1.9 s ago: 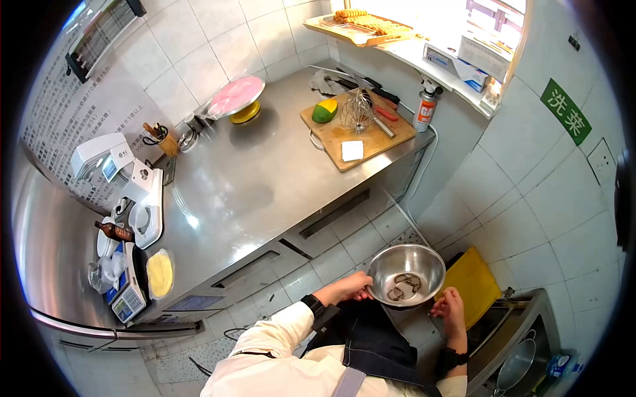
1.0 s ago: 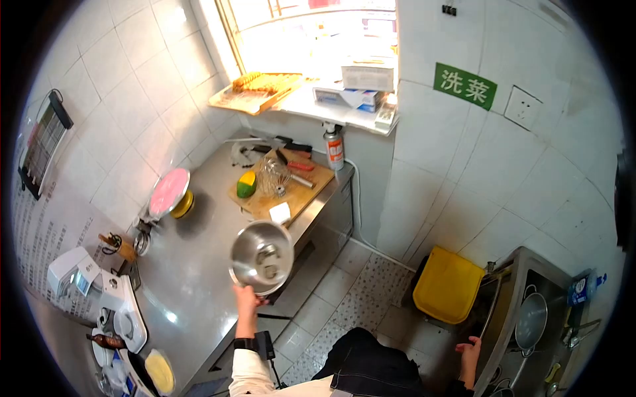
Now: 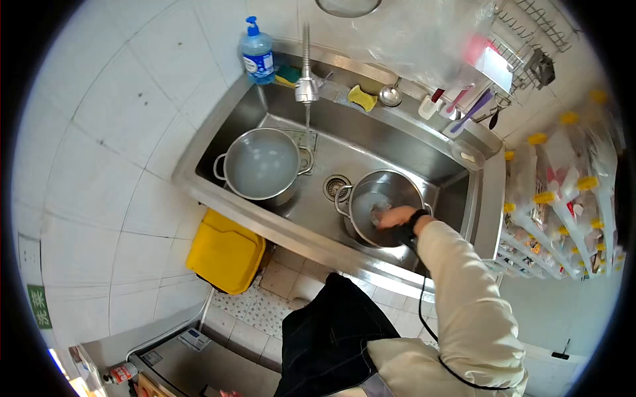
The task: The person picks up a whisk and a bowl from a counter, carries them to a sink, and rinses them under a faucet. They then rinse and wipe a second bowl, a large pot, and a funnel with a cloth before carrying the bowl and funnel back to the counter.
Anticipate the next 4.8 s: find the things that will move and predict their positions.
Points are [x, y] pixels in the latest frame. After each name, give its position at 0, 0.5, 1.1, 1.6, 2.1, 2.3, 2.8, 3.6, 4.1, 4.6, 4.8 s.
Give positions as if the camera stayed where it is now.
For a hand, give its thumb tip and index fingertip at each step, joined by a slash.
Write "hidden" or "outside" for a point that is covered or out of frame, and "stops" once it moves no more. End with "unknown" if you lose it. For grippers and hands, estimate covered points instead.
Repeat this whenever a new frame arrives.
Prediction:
small grey-beige cloth: [378, 213] [356, 217] [376, 198] [393, 182] [357, 203] [402, 181] [358, 188] [425, 187] [389, 176] [339, 157] [326, 148]
left hand: [220, 392]/[227, 393] [301, 194]/[297, 186] [337, 184]/[340, 195] [340, 185]/[339, 196] [342, 185]/[341, 196] [343, 185]/[341, 196] [341, 183]/[340, 196] [344, 183]/[340, 175] [383, 182]/[384, 159] [332, 138]/[341, 137] [327, 137]/[320, 126]
right hand: [380, 227]/[381, 223] [351, 207]/[346, 214] [354, 213]/[349, 217] [400, 177]/[388, 180] [353, 206]/[348, 203] [409, 185]/[409, 180] [359, 190]/[357, 190] [435, 183]/[432, 181] [401, 179]/[402, 171] [338, 177]/[337, 157] [331, 179]/[328, 158]

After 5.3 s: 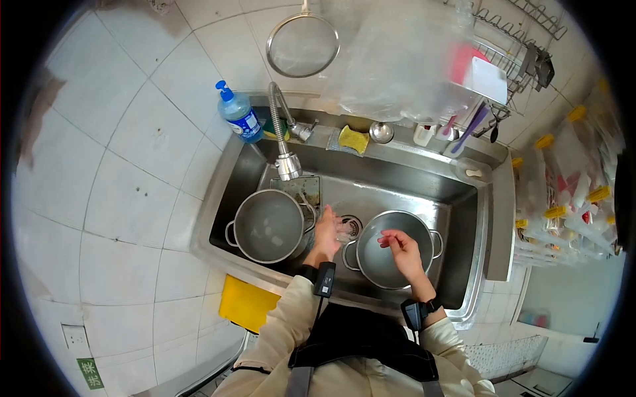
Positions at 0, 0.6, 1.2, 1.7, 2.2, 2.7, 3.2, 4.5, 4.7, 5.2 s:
steel two-handled mixer bowl: [395, 249] [395, 250] [394, 250] [405, 234] [425, 221] [380, 205] [350, 227] [338, 235] [345, 236] [363, 234]
small grey-beige cloth: [342, 232] [261, 232] [201, 231] stops
left hand: [326, 203]/[340, 212] [264, 233]/[262, 221] [236, 221]/[231, 213] [367, 262]/[368, 266] [386, 252]/[394, 247] [357, 227]/[355, 210] [325, 229]/[337, 243] [316, 227]/[330, 230] [319, 225]/[332, 225] [313, 240]/[328, 242]
right hand: [391, 235]/[384, 232] [436, 252]/[444, 240] [435, 231]/[438, 229] [399, 223]/[404, 230] [374, 216]/[377, 213] [404, 186]/[402, 182] [313, 152]/[313, 157] [393, 233]/[379, 244] [397, 244]/[390, 257] [393, 221]/[401, 234]

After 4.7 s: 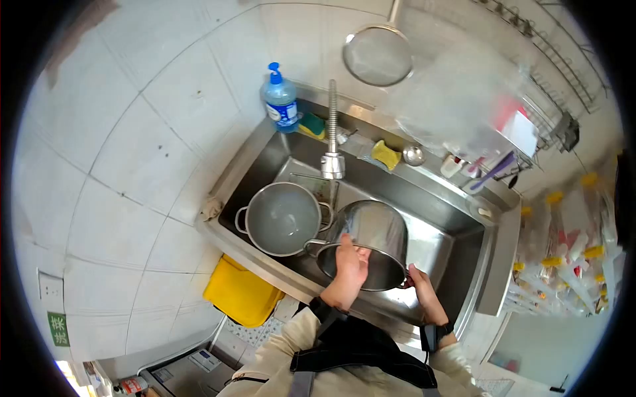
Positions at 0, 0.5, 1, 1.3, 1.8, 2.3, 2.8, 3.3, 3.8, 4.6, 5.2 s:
steel two-handled mixer bowl: [364, 245] [381, 246] [355, 228] [344, 222] [344, 217] [324, 208] [346, 225] [366, 249] [380, 252] [373, 237] [334, 228]
steel two-handled bowl of cloudy water: [283, 219] [283, 219] [283, 219] [283, 219] [283, 219] [283, 219] [283, 219] [283, 219] [284, 220] [281, 202] [276, 200]
left hand: [345, 229]/[357, 232] [336, 242]/[349, 248] [303, 236]/[309, 235] [296, 229]/[299, 221] [323, 211]/[320, 195] [333, 245]/[328, 216] [360, 241]/[353, 227] [248, 218]/[230, 203] [266, 204]/[256, 187] [266, 173]/[263, 169] [321, 234]/[323, 219]
right hand: [411, 262]/[401, 274] [414, 240]/[417, 254] [403, 210]/[412, 228] [378, 188]/[388, 205] [336, 193]/[351, 203] [335, 180]/[348, 191] [324, 225]/[338, 222] [360, 240]/[371, 237] [373, 254]/[383, 252] [365, 240]/[377, 239] [332, 216]/[338, 218]

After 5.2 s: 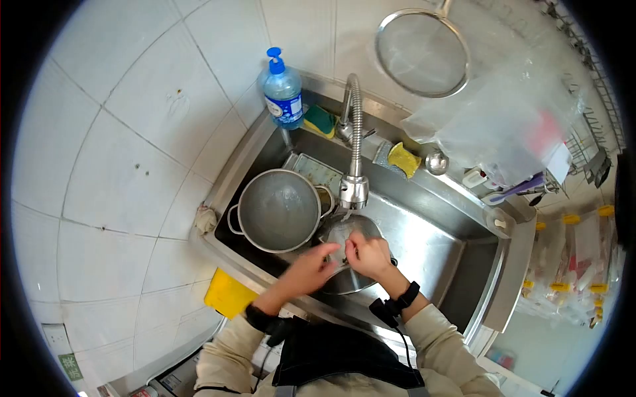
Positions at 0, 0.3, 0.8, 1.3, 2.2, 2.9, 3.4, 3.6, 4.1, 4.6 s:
steel two-handled mixer bowl: [350, 254] [354, 252] [354, 251] [352, 252] [359, 243] [340, 252] [350, 254] [353, 256] stops
left hand: [336, 264]/[337, 245] [338, 261]/[332, 243] [343, 260]/[332, 253] [319, 258]/[314, 261] [330, 262]/[323, 256] [347, 250]/[340, 233] [331, 247]/[329, 256] [320, 261]/[326, 268] [339, 268]/[326, 238] [330, 268]/[313, 255]
right hand: [347, 241]/[354, 242] [330, 252]/[333, 245] [340, 238]/[336, 225] [346, 244]/[346, 226] [393, 204]/[392, 216] [365, 211]/[357, 215] [351, 223]/[347, 219] [376, 227]/[366, 237] [344, 251]/[333, 242] [398, 239]/[391, 249]

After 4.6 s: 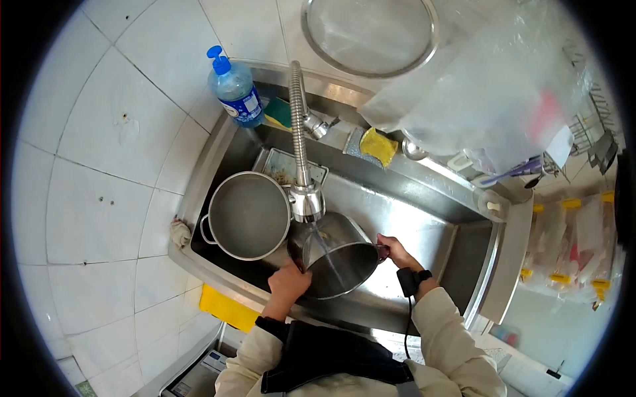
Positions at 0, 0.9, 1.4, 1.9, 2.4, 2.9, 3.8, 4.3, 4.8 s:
steel two-handled mixer bowl: [334, 255] [327, 238] [280, 236] [283, 237] [328, 266] [358, 278] [349, 261] [326, 250] [323, 249]
left hand: [306, 273]/[288, 259] [308, 286]/[304, 275] [261, 292]/[251, 293] [239, 288]/[232, 288] [268, 262]/[257, 258] [292, 259]/[294, 258] [300, 270]/[300, 282] [292, 274]/[295, 286] [291, 275]/[297, 286]
right hand: [379, 232]/[373, 243] [378, 224]/[393, 237] [351, 215]/[366, 228] [361, 213]/[369, 230] [410, 223]/[410, 247] [447, 235]/[448, 258] [381, 210]/[379, 215] [355, 218]/[349, 202] [346, 263]/[335, 254]

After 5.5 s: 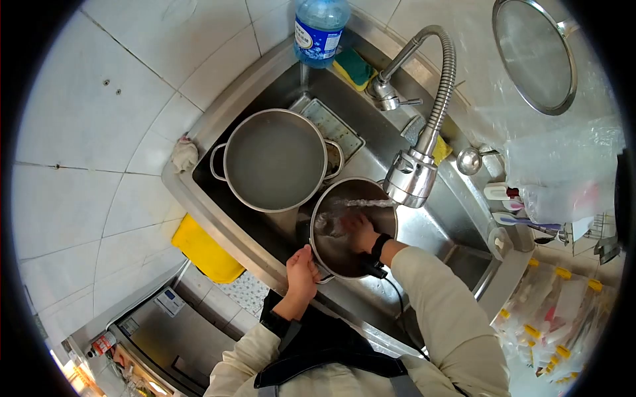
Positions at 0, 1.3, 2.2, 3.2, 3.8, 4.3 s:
steel two-handled mixer bowl: [354, 228] [372, 250] [473, 371] [457, 315] [419, 296] [400, 257]
left hand: [306, 242]/[306, 258] [317, 244]/[317, 257] [427, 360]/[428, 358] [407, 303]/[405, 307] [341, 267]/[333, 278] [315, 233]/[303, 255]
right hand: [349, 236]/[343, 222] [418, 225]/[415, 218] [506, 380]/[515, 353] [486, 235]/[489, 236] [523, 265]/[523, 260] [474, 219]/[465, 227]

